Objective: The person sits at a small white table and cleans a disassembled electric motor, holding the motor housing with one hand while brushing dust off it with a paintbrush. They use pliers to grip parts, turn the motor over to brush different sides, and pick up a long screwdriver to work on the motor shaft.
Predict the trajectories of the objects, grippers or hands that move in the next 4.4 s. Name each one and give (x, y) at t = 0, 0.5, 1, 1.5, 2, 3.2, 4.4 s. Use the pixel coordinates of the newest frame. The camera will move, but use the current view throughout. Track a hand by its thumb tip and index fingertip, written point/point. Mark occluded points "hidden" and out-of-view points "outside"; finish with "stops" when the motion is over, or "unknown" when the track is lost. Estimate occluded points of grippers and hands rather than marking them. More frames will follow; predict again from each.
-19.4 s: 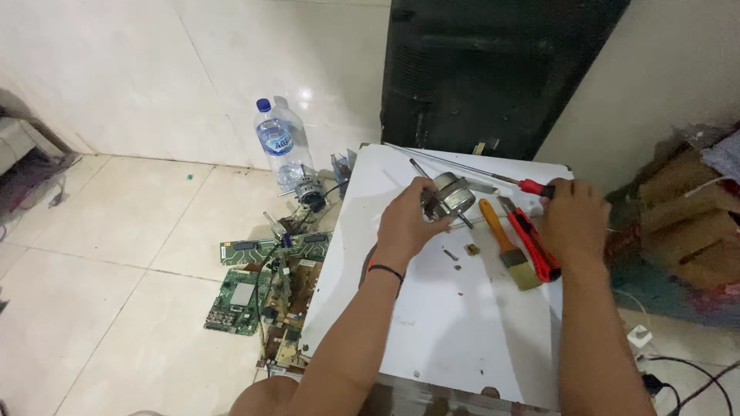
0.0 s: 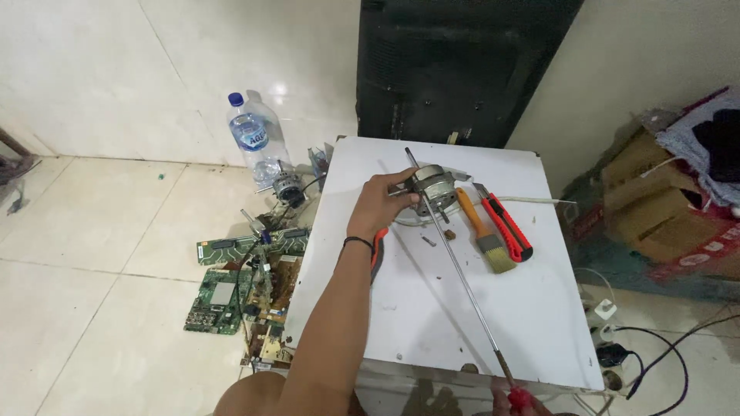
long screwdriver with red and black handle: hidden hidden hidden (485, 182) (477, 172) (465, 171) (465, 171)
paintbrush with orange handle: (483, 232) (483, 232) (483, 232) (483, 232) (483, 232) (456, 173) (495, 191)
left hand: (421, 201)/(419, 169) (419, 200)/(416, 169) (438, 204)/(421, 166) (447, 212)/(427, 161) (439, 212)/(430, 164) (431, 215)/(427, 166) (438, 213)/(421, 173)

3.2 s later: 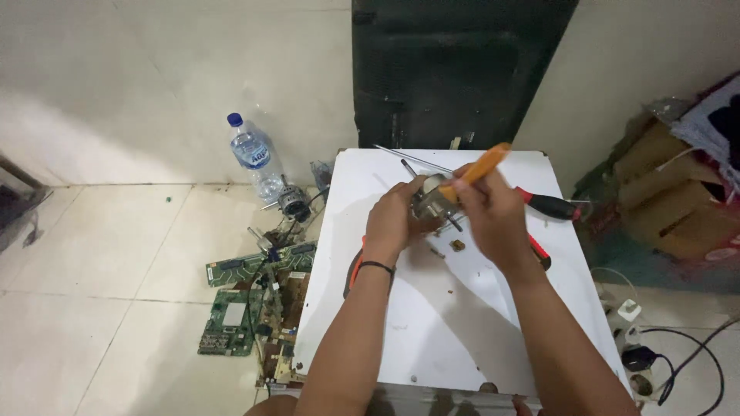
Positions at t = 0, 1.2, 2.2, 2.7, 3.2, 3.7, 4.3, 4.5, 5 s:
paintbrush with orange handle: (459, 185) (502, 200) (502, 201) (520, 185) (515, 185) (504, 190) (494, 191) (503, 191) (495, 190)
right hand: (466, 176)/(466, 169) (509, 183)/(507, 180) (506, 182)/(503, 181) (513, 178)/(509, 174) (501, 184)/(498, 180) (508, 178)/(500, 178) (499, 182)/(495, 182) stops

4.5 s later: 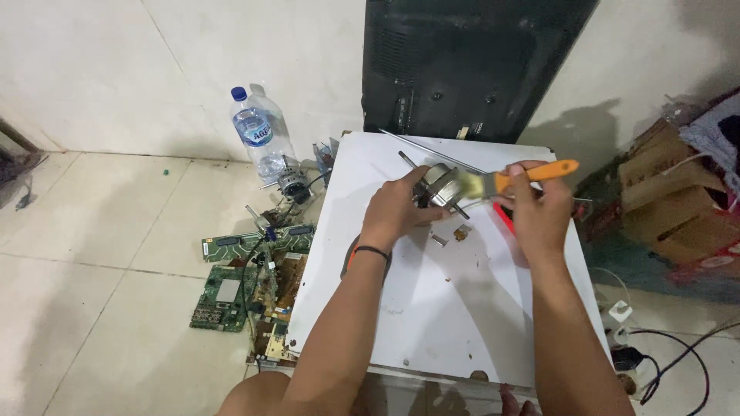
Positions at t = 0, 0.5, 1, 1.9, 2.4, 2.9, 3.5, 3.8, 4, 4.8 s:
paintbrush with orange handle: (512, 179) (505, 178) (529, 168) (508, 178) (529, 176) (541, 171) (521, 175) (522, 174) (537, 166) (531, 166)
left hand: (448, 220)/(426, 170) (450, 218)/(424, 169) (446, 222)/(440, 169) (445, 227)/(444, 172) (448, 216)/(427, 170) (446, 229)/(438, 174) (447, 219)/(433, 166) (445, 219)/(435, 165) (442, 216)/(441, 168) (426, 201)/(447, 169)
right hand: (513, 170)/(509, 169) (514, 167)/(506, 166) (521, 164)/(525, 153) (527, 162)/(526, 155) (543, 163)/(540, 157) (536, 164)/(540, 156) (534, 161)/(529, 151) (538, 160)/(533, 151) stops

